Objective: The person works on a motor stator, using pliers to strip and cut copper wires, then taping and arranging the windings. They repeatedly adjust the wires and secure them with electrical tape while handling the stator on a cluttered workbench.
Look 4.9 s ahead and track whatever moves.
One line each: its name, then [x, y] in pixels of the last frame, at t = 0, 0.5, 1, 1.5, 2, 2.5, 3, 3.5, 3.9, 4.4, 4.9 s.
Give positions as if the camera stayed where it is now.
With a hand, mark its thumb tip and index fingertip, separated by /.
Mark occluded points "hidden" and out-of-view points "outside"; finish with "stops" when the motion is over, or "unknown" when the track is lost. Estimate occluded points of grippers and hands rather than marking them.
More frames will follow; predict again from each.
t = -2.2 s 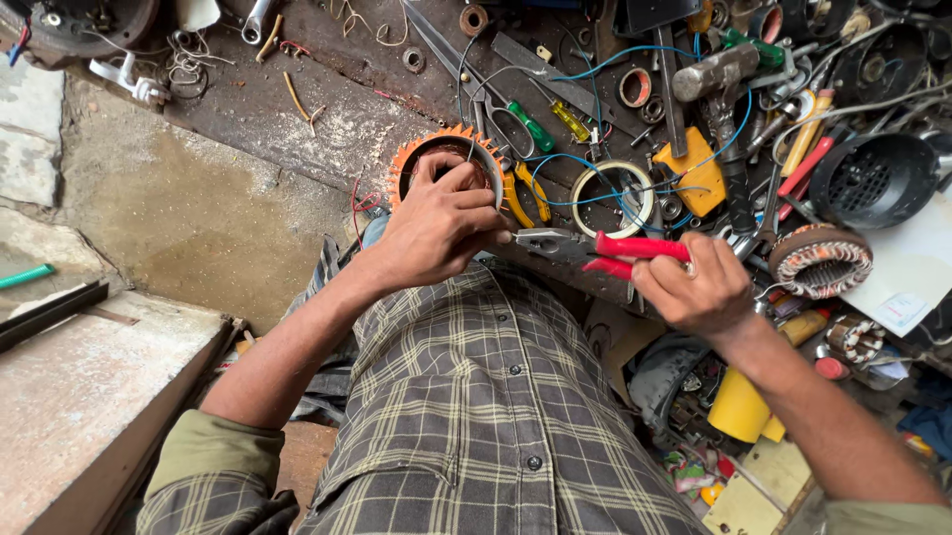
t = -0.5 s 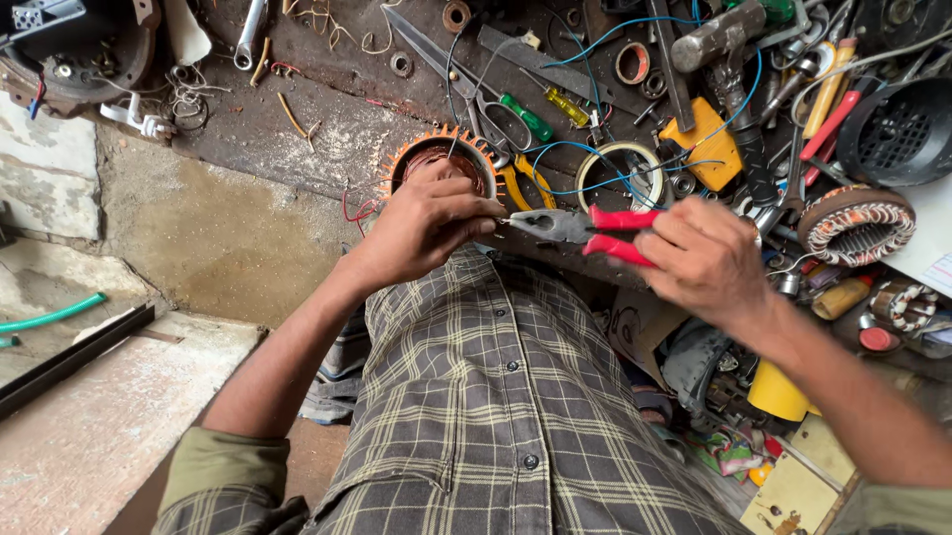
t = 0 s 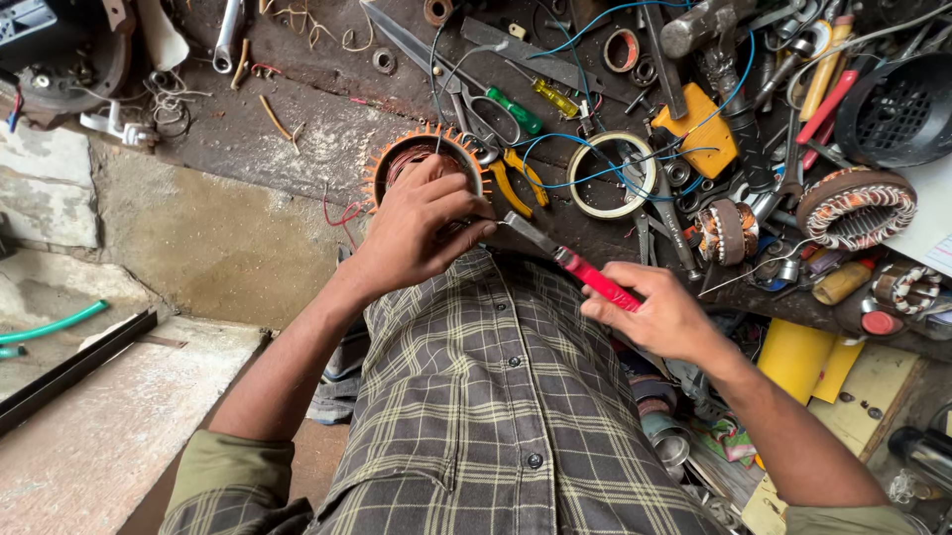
red-handled pliers: [571, 262] [543, 236] [537, 239] [534, 242] [585, 221] [572, 255] [576, 254] [591, 211] [590, 251] [588, 240] [614, 187]
left hand: [490, 232]/[483, 217] [510, 215]/[500, 203] [510, 218]/[501, 208] [511, 229]/[507, 213] [488, 234]/[491, 217] [486, 229]/[486, 211] [486, 240]/[491, 218] [488, 224]/[476, 218] [493, 234]/[488, 216] [496, 238]/[489, 218] [477, 223]/[482, 210]
right hand: [586, 311]/[597, 297] [538, 281]/[543, 280] [528, 284]/[564, 293] [518, 262]/[532, 263] [582, 255]/[594, 235] [598, 306]/[609, 286] [598, 302]/[622, 279] [627, 223]/[648, 217] [614, 296]/[645, 291] [608, 287]/[638, 261] [610, 231]/[644, 213]

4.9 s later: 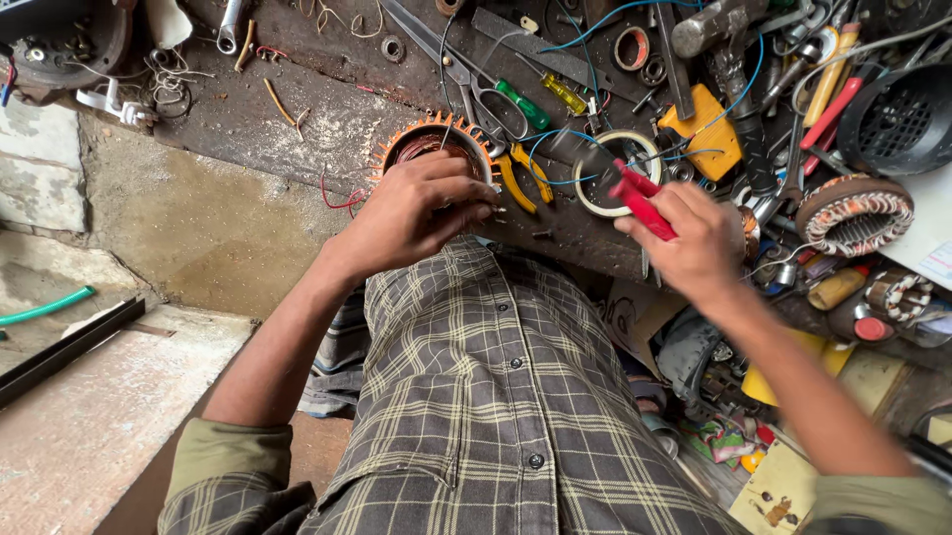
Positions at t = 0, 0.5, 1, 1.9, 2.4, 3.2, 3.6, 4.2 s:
red-handled pliers: [620, 184] [546, 118] stops
orange finned motor stator with copper windings: [436, 165] [432, 166] [439, 168] [408, 160] stops
left hand: [484, 214]/[489, 201] [482, 202]/[492, 178] [449, 181]/[452, 154] [379, 267]/[416, 274] [401, 261]/[388, 228] [478, 235]/[468, 220] [446, 212]/[441, 182] [466, 216]/[466, 186]
right hand: [616, 228]/[651, 211] [519, 189]/[521, 172] [510, 186]/[502, 174] [472, 209]/[473, 196] [473, 214]/[476, 203] [473, 191]/[477, 200] [471, 202]/[471, 184] [479, 190]/[486, 179]

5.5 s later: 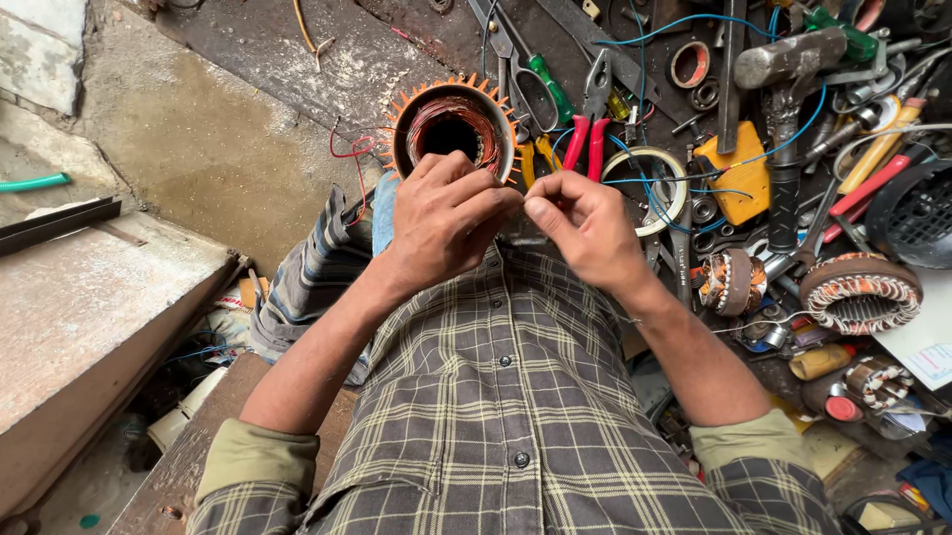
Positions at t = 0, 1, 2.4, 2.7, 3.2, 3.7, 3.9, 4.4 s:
red-handled pliers: [591, 122] [591, 122] [591, 128] [611, 159] [750, 176] [558, 237] [559, 233] [553, 229]
left hand: [509, 216]/[514, 199] [514, 211]/[511, 192] [513, 205]/[517, 178] [510, 206]/[510, 186] [509, 216]/[509, 199] [528, 213]/[525, 194] [530, 212]/[527, 195] [530, 221]/[528, 203]
right hand: [531, 205]/[527, 200] [527, 221]/[529, 191] [558, 171]/[584, 169] [618, 185]/[611, 178] [723, 206]/[717, 210] [555, 273]/[557, 245] [550, 268]/[560, 243] [532, 244]/[550, 237]

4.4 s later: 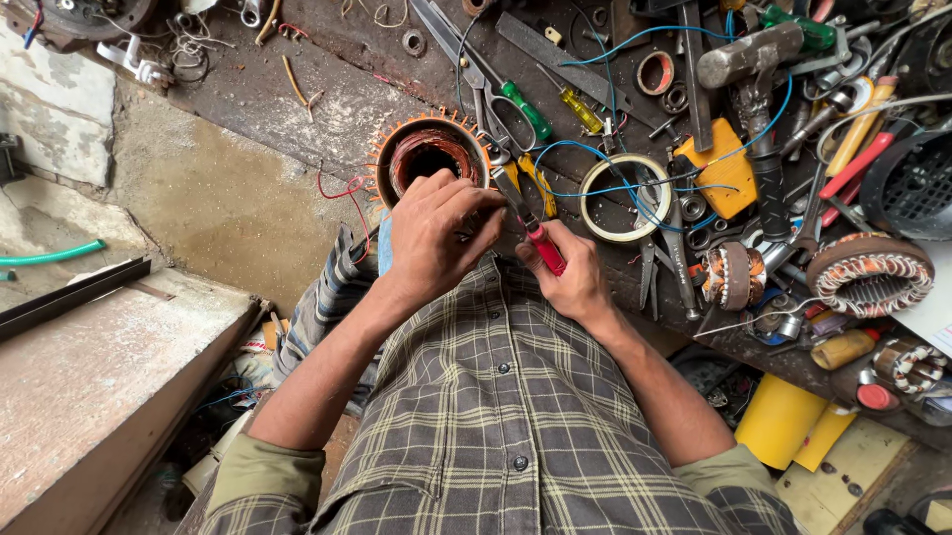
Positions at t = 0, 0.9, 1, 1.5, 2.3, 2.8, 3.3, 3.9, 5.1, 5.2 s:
red-handled pliers: [533, 229] [569, 220] [584, 235] [638, 143] [537, 98] stops
orange finned motor stator with copper windings: [431, 168] [431, 168] [431, 168] [431, 168] [431, 168] [425, 162] [423, 179] [416, 186] [393, 163] [387, 164]
left hand: [504, 220]/[499, 203] [504, 198]/[495, 176] [495, 198]/[488, 162] [449, 191]/[445, 182] [350, 196]/[342, 187] [424, 216]/[420, 196] [408, 223]/[389, 212] [333, 190]/[336, 173] [441, 201]/[450, 179] [435, 198]/[449, 178]
right hand: [516, 247]/[534, 239] [567, 245]/[572, 213] [586, 256]/[585, 223] [633, 180]/[669, 131] [496, 189]/[500, 180] [489, 200]/[498, 190] [487, 225]/[494, 221] [495, 219]/[498, 211] [467, 204]/[478, 204] [464, 204]/[476, 199]

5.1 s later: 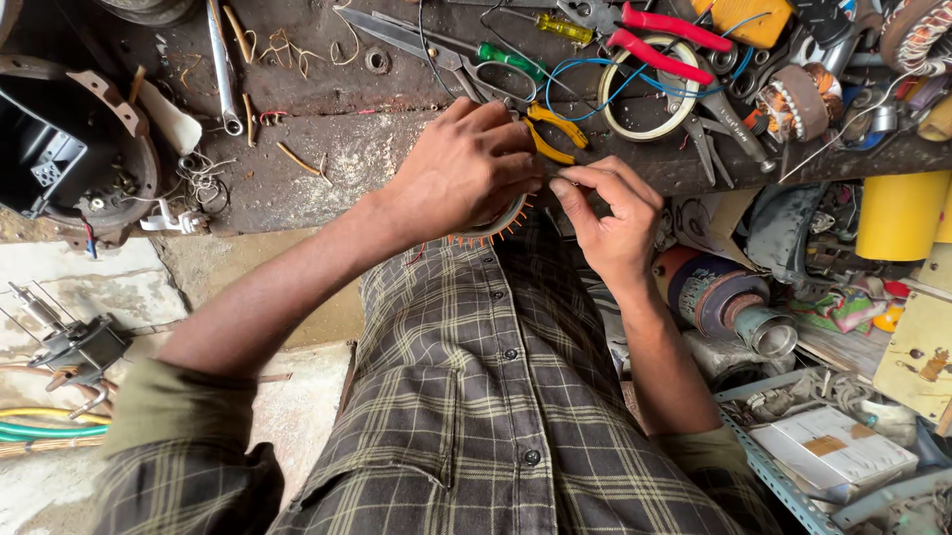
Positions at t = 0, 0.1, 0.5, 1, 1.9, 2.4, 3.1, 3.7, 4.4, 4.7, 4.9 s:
left hand: [530, 191]/[529, 168] [523, 191]/[527, 166] [529, 178]/[526, 163] [525, 183]/[520, 155] [518, 170]/[515, 158] [515, 180]/[516, 161] [476, 204]/[481, 191] [525, 163]/[531, 149] [502, 185]/[504, 166] [504, 156]/[506, 145] [504, 165]/[527, 136]
right hand: [555, 181]/[565, 175] [553, 182]/[562, 171] [548, 177]/[557, 171] [535, 152]/[548, 147] [525, 144]/[544, 141] [533, 178]/[539, 163] [545, 162]/[556, 154] [500, 197]/[510, 188] [537, 153]/[548, 141] [505, 214]/[511, 212] [505, 183]/[512, 179]

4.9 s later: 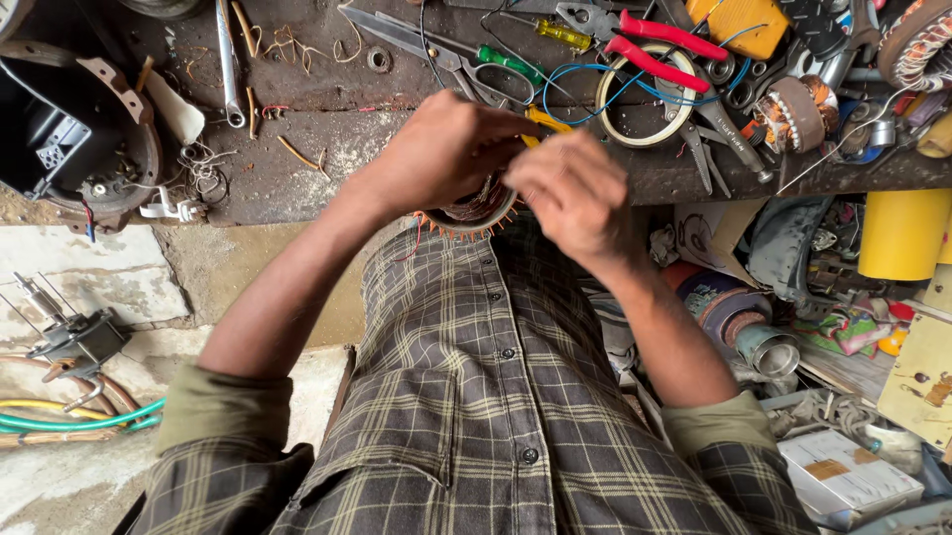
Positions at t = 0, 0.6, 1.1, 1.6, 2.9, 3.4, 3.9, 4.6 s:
orange finned motor stator with copper windings: [463, 172] [472, 173] [467, 174] [468, 173] [468, 172] [502, 150] [595, 116] [607, 116]
left hand: [513, 160]/[537, 132] [502, 175]/[504, 163] [542, 151]/[544, 141] [506, 187]/[529, 155] [475, 98]/[475, 93] [479, 28]/[473, 3] [569, 120]/[552, 75] [573, 124]/[551, 81]
right hand: [513, 178]/[521, 174] [551, 168]/[546, 151] [517, 196]/[505, 184] [537, 180]/[543, 165] [519, 183]/[532, 171] [548, 181]/[567, 167] [640, 151]/[646, 133] [664, 165]/[665, 140]

